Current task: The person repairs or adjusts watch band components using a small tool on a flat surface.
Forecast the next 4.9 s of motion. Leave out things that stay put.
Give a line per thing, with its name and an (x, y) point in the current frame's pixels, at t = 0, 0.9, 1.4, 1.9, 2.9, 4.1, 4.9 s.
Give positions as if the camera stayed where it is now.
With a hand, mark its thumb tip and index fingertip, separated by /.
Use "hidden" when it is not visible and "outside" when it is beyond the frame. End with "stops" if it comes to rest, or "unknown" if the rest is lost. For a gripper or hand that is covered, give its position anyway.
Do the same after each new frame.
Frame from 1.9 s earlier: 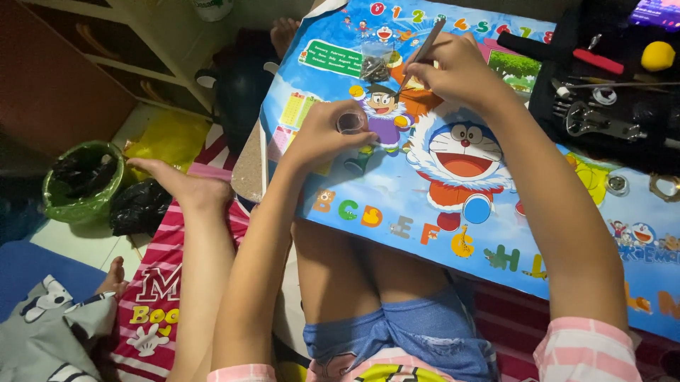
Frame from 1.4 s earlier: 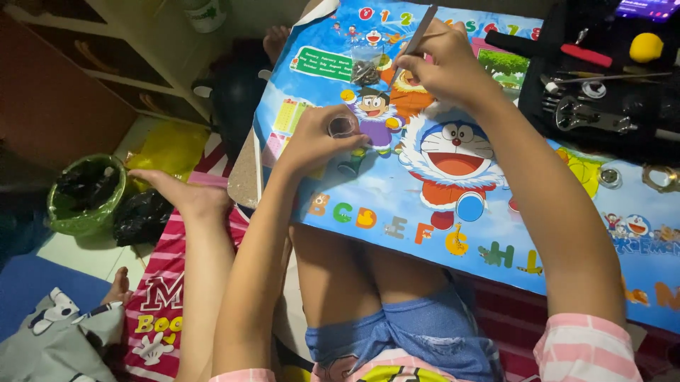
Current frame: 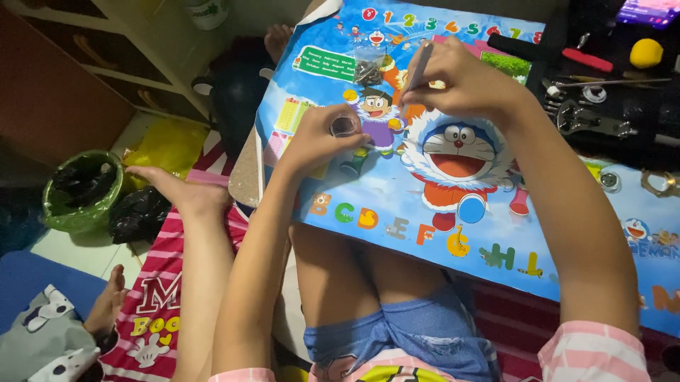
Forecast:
metal tweezers: (416, 72) (373, 107) (381, 97) (394, 75) (462, 59) (459, 51) (393, 58)
right hand: (406, 109)/(409, 104) (375, 128)/(380, 123) (371, 126)/(378, 122) (378, 107)/(378, 101) (461, 81)/(477, 79) (442, 72)/(451, 73) (377, 71)/(377, 74)

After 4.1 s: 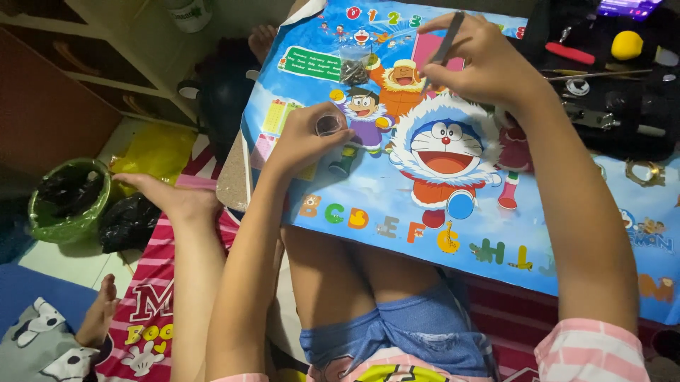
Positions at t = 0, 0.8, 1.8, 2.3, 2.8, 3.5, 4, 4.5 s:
metal tweezers: (443, 50) (378, 58) (395, 61) (394, 57) (377, 57) (381, 63) (382, 59) (387, 50)
right hand: (427, 70)/(436, 71) (363, 71)/(363, 74) (381, 80)/(382, 83) (379, 74)/(382, 75) (359, 85)/(352, 80) (367, 82)/(369, 80) (368, 79)/(368, 78) (365, 70)/(376, 79)

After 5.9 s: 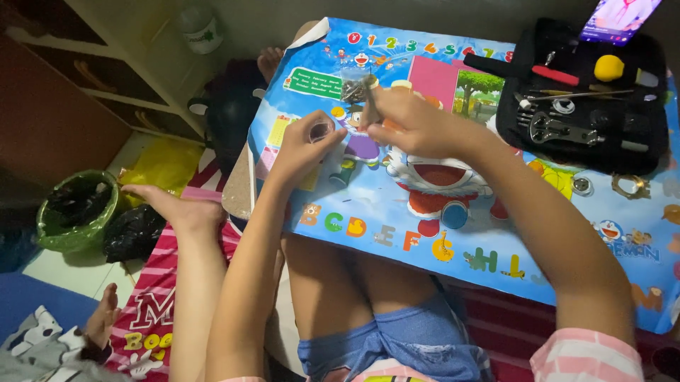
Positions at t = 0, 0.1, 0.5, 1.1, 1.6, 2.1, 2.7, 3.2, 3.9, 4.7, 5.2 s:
metal tweezers: (369, 108) (360, 129) (333, 195) (347, 118) (388, 113) (449, 139) (368, 116) (364, 139) (363, 138) (379, 116) (385, 110)
small clear plastic container: (320, 131) (317, 129) (313, 124) (329, 138) (324, 135) (333, 133) (349, 127) hidden hidden (340, 126) (345, 121)
bunch of small metal watch pins: (319, 132) (316, 130) (312, 125) (327, 138) (323, 135) (333, 133) hidden hidden hidden hidden hidden
left hand: (347, 132)/(334, 136) (343, 130)/(330, 134) (342, 125)/(327, 131) (351, 146)/(337, 137) (354, 137)/(338, 138) (356, 138)/(342, 134) (371, 138)/(357, 129) (382, 143)/(367, 134) (377, 146)/(365, 135) (350, 142)/(347, 120) (350, 137)/(347, 119)
right hand: (369, 125)/(375, 133) (364, 163)/(356, 167) (344, 198)/(344, 182) (338, 129)/(363, 136) (373, 111)/(398, 133) (437, 134)/(464, 151) (359, 128)/(361, 121) (377, 137)/(375, 127) (373, 134)/(374, 122) (384, 116)/(381, 109) (392, 115)/(384, 107)

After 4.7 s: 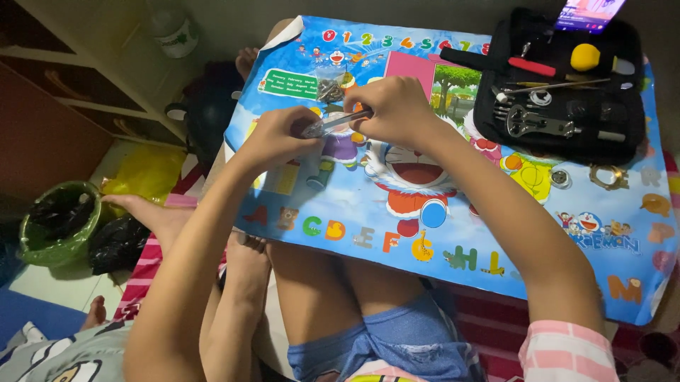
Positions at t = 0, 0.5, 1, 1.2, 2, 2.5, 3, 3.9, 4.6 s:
metal tweezers: (348, 118) (355, 111) (355, 109) (357, 109) (359, 111) (359, 110) (360, 110) (361, 102) (361, 96)
small clear plastic container: (311, 129) (316, 124) (321, 121) (321, 119) (325, 115) (327, 111) (329, 103) (333, 89) (336, 79)
left hand: (322, 145)/(319, 122) (321, 140)/(318, 121) (320, 136)/(317, 118) (319, 134)/(315, 117) (322, 126)/(319, 109) (325, 120)/(323, 109) (327, 110)/(323, 101) (330, 99)/(324, 85) (335, 94)/(329, 78)
right hand: (354, 117)/(350, 111) (362, 116)/(354, 108) (365, 119)/(361, 108) (365, 119)/(360, 107) (365, 122)/(363, 111) (369, 119)/(366, 110) (368, 120)/(367, 112) (366, 113)/(366, 106) (366, 106)/(363, 103)

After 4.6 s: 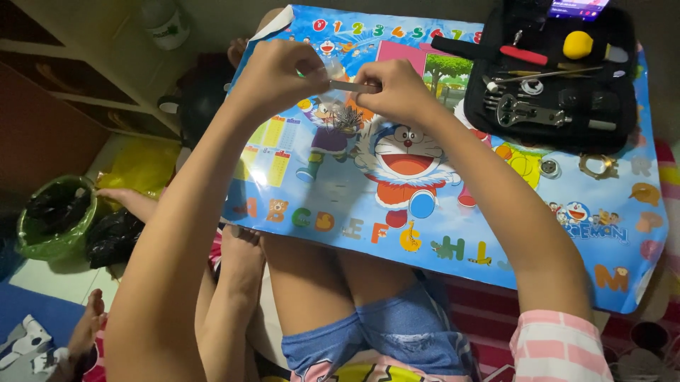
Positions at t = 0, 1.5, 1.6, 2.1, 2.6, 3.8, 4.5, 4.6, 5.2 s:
metal tweezers: (354, 87) (342, 88) (339, 80) (364, 83) (356, 104) (349, 160) (338, 166) (337, 163) (337, 223)
small clear plastic container: (327, 70) (331, 117) (329, 115) (266, 81) (240, 92) (254, 102) stops
left hand: (326, 85)/(320, 69) (355, 133)/(343, 103) (355, 132)/(338, 105) (284, 93)/(267, 65) (260, 96)/(242, 75) (275, 105)/(256, 88) stops
right hand: (359, 98)/(356, 95) (352, 102)/(358, 106) (350, 93)/(358, 99) (381, 96)/(363, 94) (384, 116)/(349, 104) (359, 140)/(350, 147) (342, 161)/(332, 160) (342, 155)/(338, 160) (331, 200)/(335, 211)

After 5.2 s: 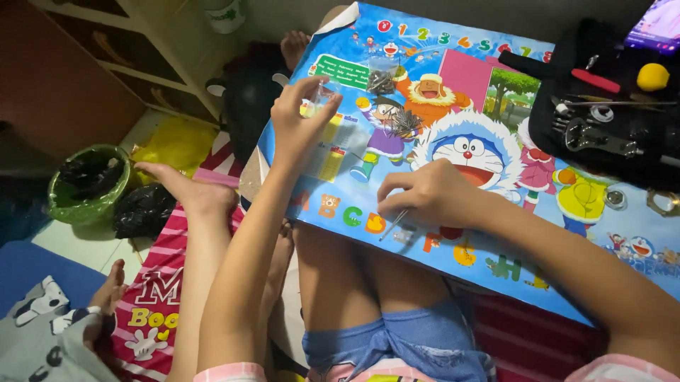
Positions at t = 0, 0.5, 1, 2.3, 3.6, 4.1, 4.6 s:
metal tweezers: (393, 224) (394, 159) (349, 165) hidden hidden hidden (392, 123)
small clear plastic container: (322, 95) (327, 94) (356, 47) (355, 74) (349, 77) (343, 88) (344, 87)
left hand: (342, 95)/(327, 77) (347, 95)/(331, 77) (366, 49)/(362, 35) (370, 75)/(354, 61) (365, 75)/(353, 64) (359, 88)/(346, 73) (361, 91)/(346, 75)
right hand: (390, 200)/(393, 211) (411, 144)/(409, 145) (364, 154)/(356, 152) (365, 269)/(353, 258) (337, 233)/(324, 208) (303, 202)/(290, 171) (379, 134)/(350, 127)

